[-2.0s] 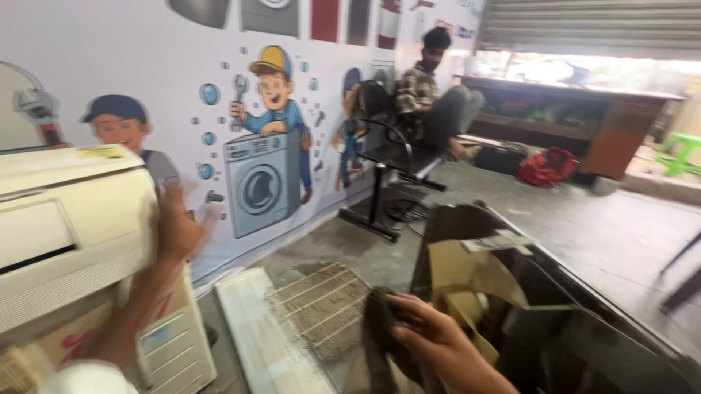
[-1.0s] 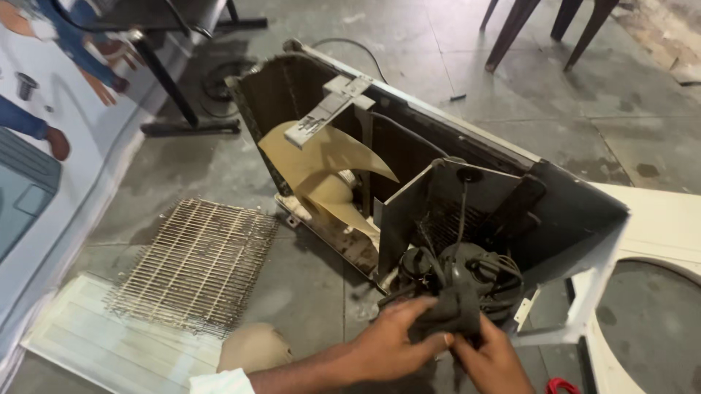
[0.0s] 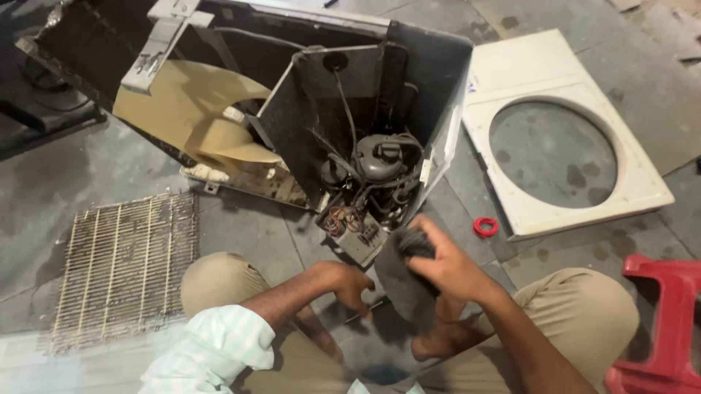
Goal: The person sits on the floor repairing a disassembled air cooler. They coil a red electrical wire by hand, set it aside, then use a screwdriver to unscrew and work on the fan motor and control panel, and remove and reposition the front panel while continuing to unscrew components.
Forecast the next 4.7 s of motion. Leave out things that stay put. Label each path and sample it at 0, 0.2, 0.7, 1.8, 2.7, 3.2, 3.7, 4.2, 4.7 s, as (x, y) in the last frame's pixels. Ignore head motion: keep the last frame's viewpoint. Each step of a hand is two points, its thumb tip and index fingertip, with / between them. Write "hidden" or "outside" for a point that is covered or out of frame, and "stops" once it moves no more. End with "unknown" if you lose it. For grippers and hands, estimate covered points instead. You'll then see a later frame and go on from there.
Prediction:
dark cloth rag: (404, 278) (382, 315) hidden (380, 337) stops
open air cooler unit with fan: (301, 120) (301, 120) (301, 120) (301, 120) (307, 144) (313, 141) (298, 143) (316, 130) (316, 130)
green-handled screwdriver: (365, 311) (365, 311) (365, 311) (365, 311) (365, 311) (365, 311) (365, 311) (365, 311) (402, 306)
left hand: (369, 320)/(370, 288) (369, 282)/(366, 261) (368, 272)/(364, 253) (265, 120)/(225, 112) (289, 85)/(253, 80) unknown
right hand: (403, 264)/(400, 244) (386, 322)/(381, 294) (389, 347)/(384, 338) (422, 218)/(441, 183) (434, 184)/(442, 194) (377, 214)/(388, 218) (325, 232)/(326, 196) (392, 284)/(387, 269) (378, 309)/(376, 285)

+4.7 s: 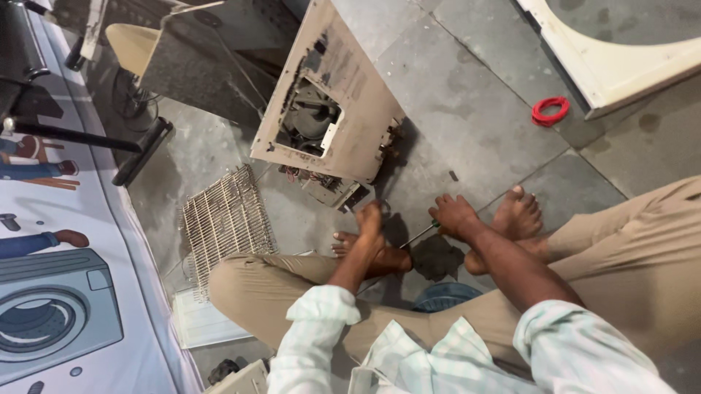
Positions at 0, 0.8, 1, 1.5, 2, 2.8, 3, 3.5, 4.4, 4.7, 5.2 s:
green-handled screwdriver: (427, 230) (427, 153) (426, 152) (424, 154) (424, 151) (424, 151) (425, 153) (428, 152) (422, 150) (428, 158) (428, 166)
left hand: (369, 195)/(374, 191) (386, 136)/(383, 128) (387, 135)/(383, 129) (385, 136)/(381, 132) (394, 133)/(390, 129) (393, 135)/(388, 131) (392, 135)/(388, 133) (389, 136)/(387, 135) (389, 141)/(386, 139) (393, 135)/(386, 135) (404, 136)/(413, 142)
right hand: (432, 232)/(427, 210) (415, 147)/(427, 149) (417, 149)/(426, 152) (415, 144)/(424, 154) (420, 142)/(420, 149) (420, 144)/(420, 149) (419, 140)/(426, 154) (419, 146)/(418, 156) (410, 148)/(409, 139) (413, 155)/(404, 155) (413, 160)/(412, 153)

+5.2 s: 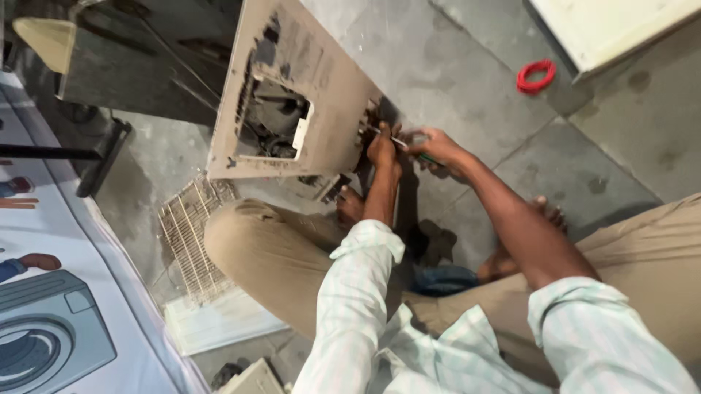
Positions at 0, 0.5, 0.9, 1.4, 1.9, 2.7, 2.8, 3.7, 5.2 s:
green-handled screwdriver: (412, 151) (410, 133) (418, 133) (417, 133) (407, 134) (419, 136) (419, 130) (414, 139) (419, 135)
left hand: (383, 116)/(394, 120) (383, 109)/(391, 105) (384, 100)/(388, 95) (386, 100)/(386, 94) (383, 128)/(380, 123) (388, 119)/(381, 121) (388, 119)/(382, 122) (386, 114)/(380, 112) (383, 114)/(380, 102)
right hand: (395, 144)/(393, 137) (395, 135)/(395, 121) (399, 124)/(407, 136) (404, 119)/(404, 137) (401, 129)/(406, 136) (405, 131)/(406, 142) (408, 133)/(412, 132) (430, 120)/(417, 141) (424, 116)/(429, 114)

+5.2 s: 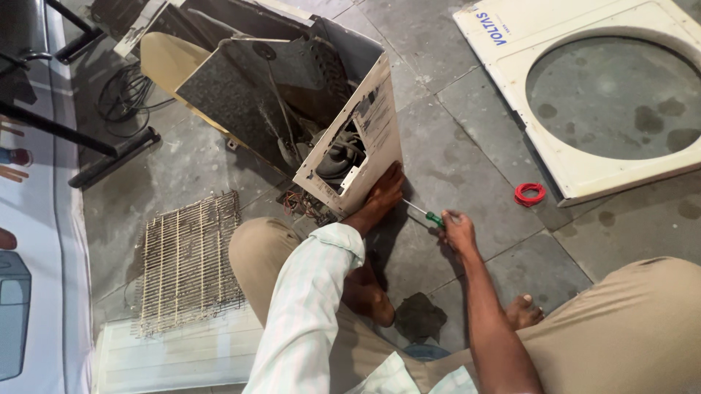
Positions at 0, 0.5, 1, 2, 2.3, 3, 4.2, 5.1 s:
green-handled screwdriver: (427, 214) (430, 210) (429, 211) (427, 212) (441, 209) (419, 234) (408, 239) (409, 243)
left hand: (396, 191)/(396, 181) (397, 188)/(401, 176) (394, 191)/(395, 180) (399, 190)/(402, 179) (403, 195)/(406, 185) (384, 234)/(387, 230) (388, 216)/(386, 210) (390, 214)/(386, 209)
right hand: (436, 200)/(439, 200) (435, 201)/(443, 195) (436, 206)/(442, 197) (427, 201)/(433, 201) (441, 196)/(448, 195) (421, 220)/(420, 228) (406, 224)/(405, 238) (400, 228)/(401, 243)

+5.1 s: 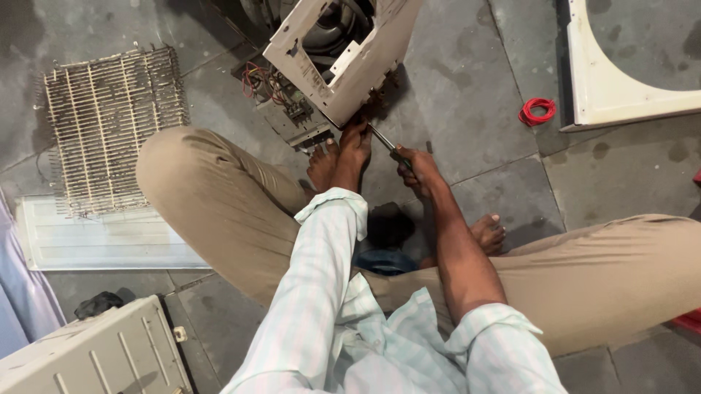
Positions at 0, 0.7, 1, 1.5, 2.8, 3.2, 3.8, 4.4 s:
left hand: (374, 111)/(371, 104) (373, 111)/(368, 103) (374, 110)/(369, 101) (377, 115)/(373, 104) (376, 111)/(372, 99) (377, 110)/(373, 97) (378, 110)/(371, 101) (357, 126)/(343, 126)

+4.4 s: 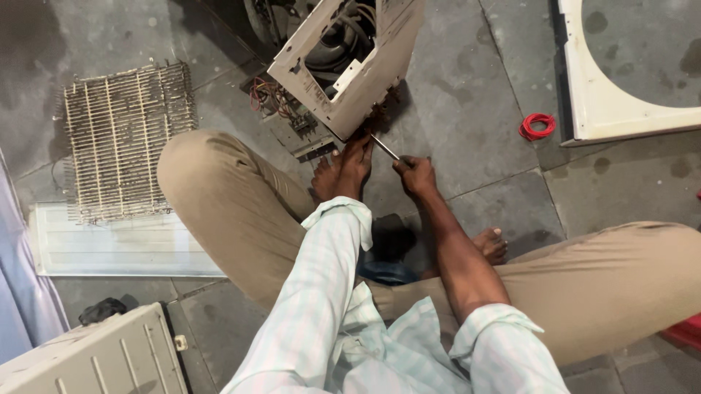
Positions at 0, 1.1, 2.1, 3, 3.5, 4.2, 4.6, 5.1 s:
left hand: (360, 139)/(346, 138) (375, 117)/(372, 103) (377, 114)/(373, 99) (382, 119)/(376, 107) (374, 114)/(371, 102) (372, 112)/(367, 99) (371, 116)/(369, 105) (365, 116)/(366, 109)
right hand: (383, 149)/(389, 149) (377, 151)/(378, 166) (391, 141)/(386, 166) (386, 145)/(392, 143) (378, 156)/(392, 148) (380, 154)/(380, 169) (383, 156)/(395, 157) (384, 150)/(386, 165)

